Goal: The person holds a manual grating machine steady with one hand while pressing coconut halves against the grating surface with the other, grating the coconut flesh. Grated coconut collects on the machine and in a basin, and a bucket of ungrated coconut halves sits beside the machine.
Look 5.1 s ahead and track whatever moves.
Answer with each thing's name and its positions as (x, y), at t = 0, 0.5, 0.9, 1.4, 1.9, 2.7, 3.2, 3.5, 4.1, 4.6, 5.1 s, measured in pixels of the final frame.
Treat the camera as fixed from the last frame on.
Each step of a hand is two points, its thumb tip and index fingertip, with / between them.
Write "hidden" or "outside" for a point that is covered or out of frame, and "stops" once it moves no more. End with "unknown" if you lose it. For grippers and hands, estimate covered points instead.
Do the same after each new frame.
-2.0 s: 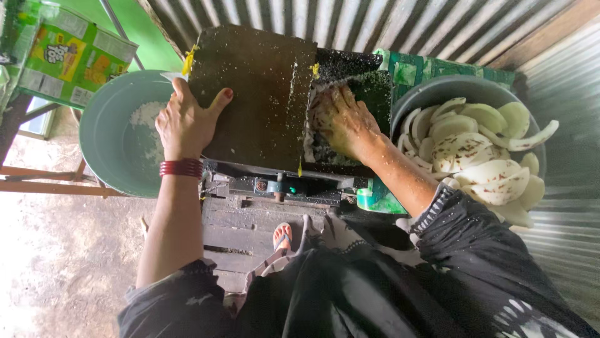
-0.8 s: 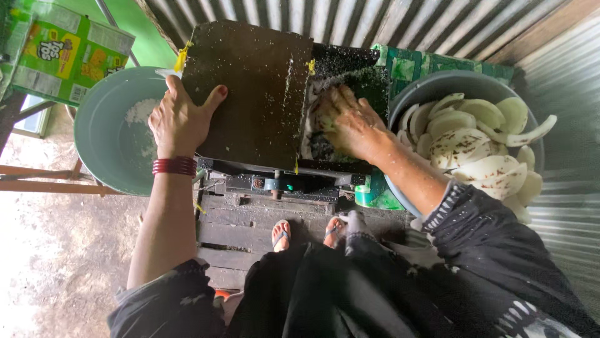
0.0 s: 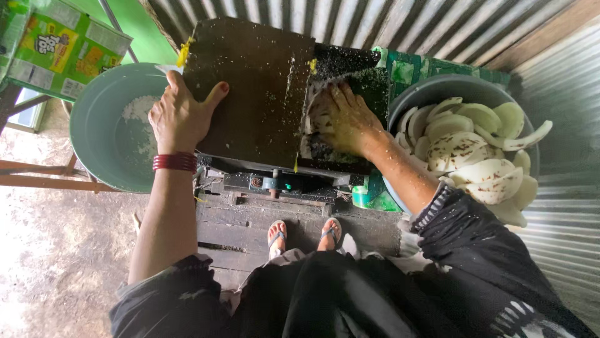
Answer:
right hand: (322, 138)/(328, 97) (318, 138)/(318, 99) (316, 138)/(312, 97) (342, 129)/(336, 119) (342, 131)/(346, 130) (329, 136)/(327, 127) (331, 133)/(330, 131) (331, 133)/(330, 133) (316, 134)/(318, 128) (332, 128)/(332, 127) (323, 139)/(325, 137)

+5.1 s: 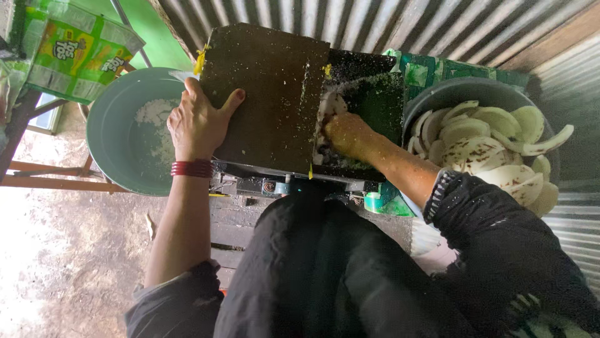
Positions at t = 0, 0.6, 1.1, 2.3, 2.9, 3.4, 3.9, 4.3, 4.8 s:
white coconut piece with brown specks: (329, 116) (329, 108) (329, 104) (328, 118) (321, 122) (317, 132) (317, 132) hidden hidden
curved white coconut piece: (459, 110) (459, 110) (459, 110) (459, 110) (459, 110) (467, 107) (493, 59) (343, 112) (334, 118)
right hand: (334, 142)/(336, 140) (342, 119)/(343, 118) (344, 109)/(348, 106) (332, 124)/(337, 120) (324, 122)/(326, 119) (444, 104)/(444, 95) (486, 69)/(493, 52) (354, 130)/(352, 110) (343, 121)/(340, 113)

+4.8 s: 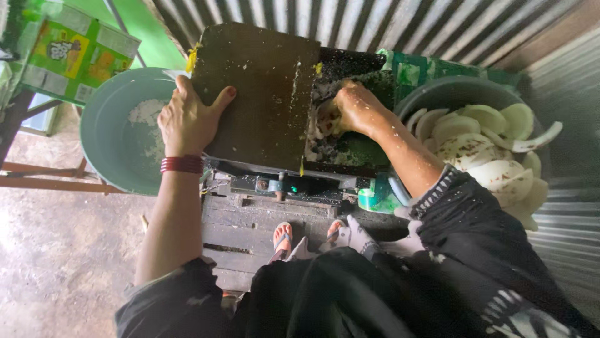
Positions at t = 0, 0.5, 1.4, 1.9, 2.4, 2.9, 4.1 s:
right hand: (338, 120)/(335, 112) (339, 122)/(347, 111) (341, 125)/(343, 116) (342, 119)/(343, 111) (330, 123)/(334, 119) (330, 128)/(344, 119) (322, 133)/(328, 123)

